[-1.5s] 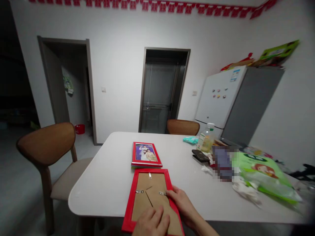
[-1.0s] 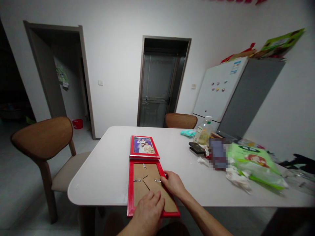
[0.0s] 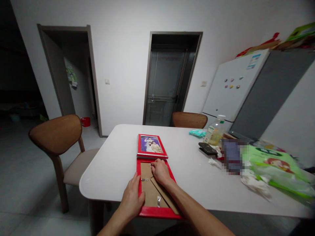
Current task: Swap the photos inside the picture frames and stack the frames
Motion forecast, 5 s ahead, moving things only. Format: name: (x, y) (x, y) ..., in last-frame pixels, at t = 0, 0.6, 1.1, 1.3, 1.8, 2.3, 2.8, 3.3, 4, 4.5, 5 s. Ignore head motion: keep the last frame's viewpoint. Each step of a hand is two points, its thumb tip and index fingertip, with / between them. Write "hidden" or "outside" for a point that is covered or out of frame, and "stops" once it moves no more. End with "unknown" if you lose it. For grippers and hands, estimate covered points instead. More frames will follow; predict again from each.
red picture frame: (157, 187) (157, 187) (157, 187) (158, 187) (159, 191) (157, 189) (159, 187) (172, 185) (169, 192) (166, 191) (163, 191)
brown backing board: (156, 186) (157, 186) (156, 185) (157, 186) (156, 182) (116, 183) (114, 185) stops
wedding photo with red dress and white back: hidden hidden hidden hidden hidden (154, 185) (156, 185) (164, 177) (141, 188) (143, 188) (139, 170)
left hand: (142, 191)/(140, 175) (141, 191)/(141, 175) (141, 190)/(140, 175) (142, 190)/(139, 175) (145, 184)/(142, 178) (107, 176)/(107, 177) (141, 195)/(138, 180) (170, 187)/(161, 171) (126, 186)/(122, 171) (136, 217)/(144, 189) (132, 190)/(138, 175)
right hand: (152, 165)/(151, 165) (143, 175)/(143, 176) (159, 202)/(155, 202) (156, 191)/(153, 181) (158, 182)/(153, 173) (172, 182)/(171, 173) (175, 178)/(172, 171) (176, 170)/(171, 164) (182, 182)/(177, 181) (179, 181)/(178, 182) (164, 180)/(160, 177)

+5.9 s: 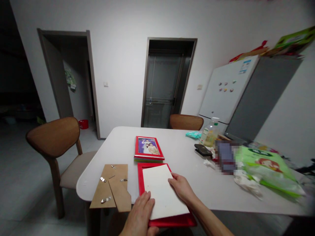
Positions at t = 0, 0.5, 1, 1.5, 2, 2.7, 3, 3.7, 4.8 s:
brown backing board: (112, 186) (112, 186) (112, 184) (112, 185) (120, 179) (158, 187) stops
wedding photo with red dress and white back: (162, 191) (159, 190) (156, 190) (155, 190) (155, 188) (155, 188) hidden hidden hidden
left hand: (150, 230)/(156, 201) (150, 228)/(156, 205) (118, 217)/(125, 192) (103, 203)/(109, 192) (109, 196)/(118, 186) (164, 210)/(169, 203) (168, 230)/(170, 206) (154, 221)/(154, 205) (152, 220)/(151, 205)
right hand: (169, 181)/(163, 175) (167, 179)/(166, 176) (161, 182)/(160, 177) (154, 186)/(153, 176) (155, 193)/(152, 184) (167, 193)/(167, 183) (173, 197)/(168, 183) (170, 198)/(163, 185) (170, 182)/(167, 183)

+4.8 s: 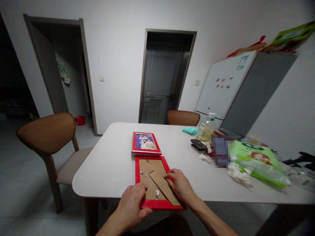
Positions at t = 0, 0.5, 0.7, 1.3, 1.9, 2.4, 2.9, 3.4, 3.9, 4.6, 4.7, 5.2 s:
red picture frame: (155, 182) (155, 182) (153, 182) (153, 184) (152, 185) (153, 185) (152, 186) (171, 167) (193, 173) stops
red picture frame: (146, 143) (146, 143) (146, 143) (146, 143) (146, 143) (146, 143) (146, 143) (146, 143) (146, 143) (146, 143) (146, 142) (148, 150)
left hand: (149, 213)/(148, 199) (149, 214)/(148, 197) (148, 215)/(147, 199) (147, 216)/(147, 197) (144, 221)/(145, 197) (154, 223)/(153, 195) (159, 221)/(159, 196) (175, 190)/(173, 181) (185, 190)/(181, 173) (144, 155)/(143, 154) (142, 154)/(142, 155) (148, 173)/(146, 160)
right hand: (167, 177)/(164, 177) (168, 175)/(165, 175) (153, 175)/(150, 175) (147, 165)/(147, 168) (148, 158)/(150, 162) (148, 161)/(149, 163) (150, 157)/(150, 160) (174, 177)/(166, 175) (201, 166)/(198, 165) (149, 154)/(148, 148) (147, 153)/(146, 150) (156, 154)/(152, 146)

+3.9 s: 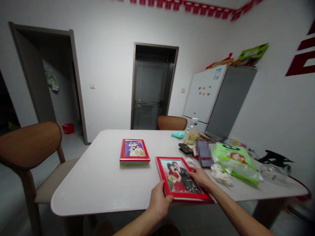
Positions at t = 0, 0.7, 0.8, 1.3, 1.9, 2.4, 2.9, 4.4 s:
red picture frame: (134, 149) (134, 150) (134, 149) (134, 158) (136, 194) (136, 184) stops
brown backing board: hidden hidden hidden hidden (131, 192) (132, 182) (131, 182) (127, 183)
left hand: (171, 196)/(167, 180) (132, 163)/(131, 162) (130, 162)/(130, 163) (133, 182)/(131, 169) (143, 218)/(148, 210) (142, 209)/(148, 201) (128, 216)/(128, 194) (129, 216)/(128, 190)
right hand: (187, 171)/(184, 169) (137, 162)/(136, 155) (135, 161)/(134, 158) (140, 162)/(138, 154) (149, 188)/(146, 182) (151, 181)/(150, 178) (147, 175)/(145, 174) (133, 168)/(133, 168)

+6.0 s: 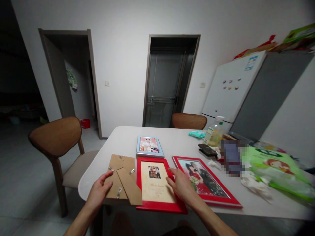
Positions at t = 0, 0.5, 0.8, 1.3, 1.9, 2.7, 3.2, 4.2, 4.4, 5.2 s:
purple wedding photo with cream card back: (157, 182) (158, 180) (155, 173) (136, 180) (140, 181) (136, 177) (157, 179) (158, 181) (158, 183) (159, 171)
brown backing board: (123, 178) (114, 181) (114, 181) (114, 181) (114, 181) (114, 181) (114, 181) (114, 181) (114, 181) (136, 179)
left hand: (115, 180)/(115, 172) (131, 188)/(130, 174) (165, 195)/(171, 176) (125, 184)/(123, 171) (134, 195)/(137, 180) (139, 192)/(146, 175) (144, 179)/(139, 168) (155, 204)/(156, 190) (141, 207)/(142, 187) (133, 200)/(136, 184)
right hand: (167, 177)/(167, 169) (173, 175)/(172, 164) (168, 170)/(172, 161) (173, 177)/(173, 169) (161, 177)/(160, 169) (147, 172)/(149, 159) (165, 174)/(162, 162) (164, 174)/(165, 170) (165, 175)/(166, 168) (152, 195)/(144, 182)

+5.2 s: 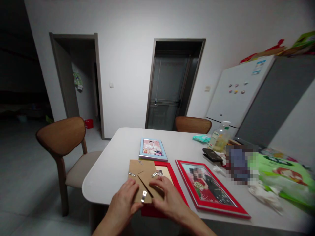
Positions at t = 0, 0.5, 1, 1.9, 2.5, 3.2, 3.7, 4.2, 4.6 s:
red picture frame: (162, 189) (162, 189) (163, 187) (161, 187) (160, 187) (159, 188) (160, 190) (176, 168) (209, 177)
purple wedding photo with cream card back: (163, 174) hidden hidden hidden hidden hidden hidden hidden (208, 175)
brown backing board: (143, 181) (165, 186) (165, 186) (163, 186) (160, 185) (158, 186) (162, 189) hidden hidden
left hand: (137, 203)/(139, 186) (158, 205)/(160, 199) (163, 219)/(157, 196) (161, 220)/(157, 198) (159, 220)/(155, 193) (159, 223)/(154, 194) (164, 229)/(165, 205) (180, 189)/(178, 182) (201, 191)/(191, 171)
right hand: (155, 198)/(148, 185) (175, 201)/(167, 190) (173, 183)/(168, 180) (170, 208)/(160, 207) (151, 181)/(148, 182) (155, 165)/(156, 167) (160, 162)/(159, 166) (176, 182)/(167, 180) (220, 175)/(215, 169)

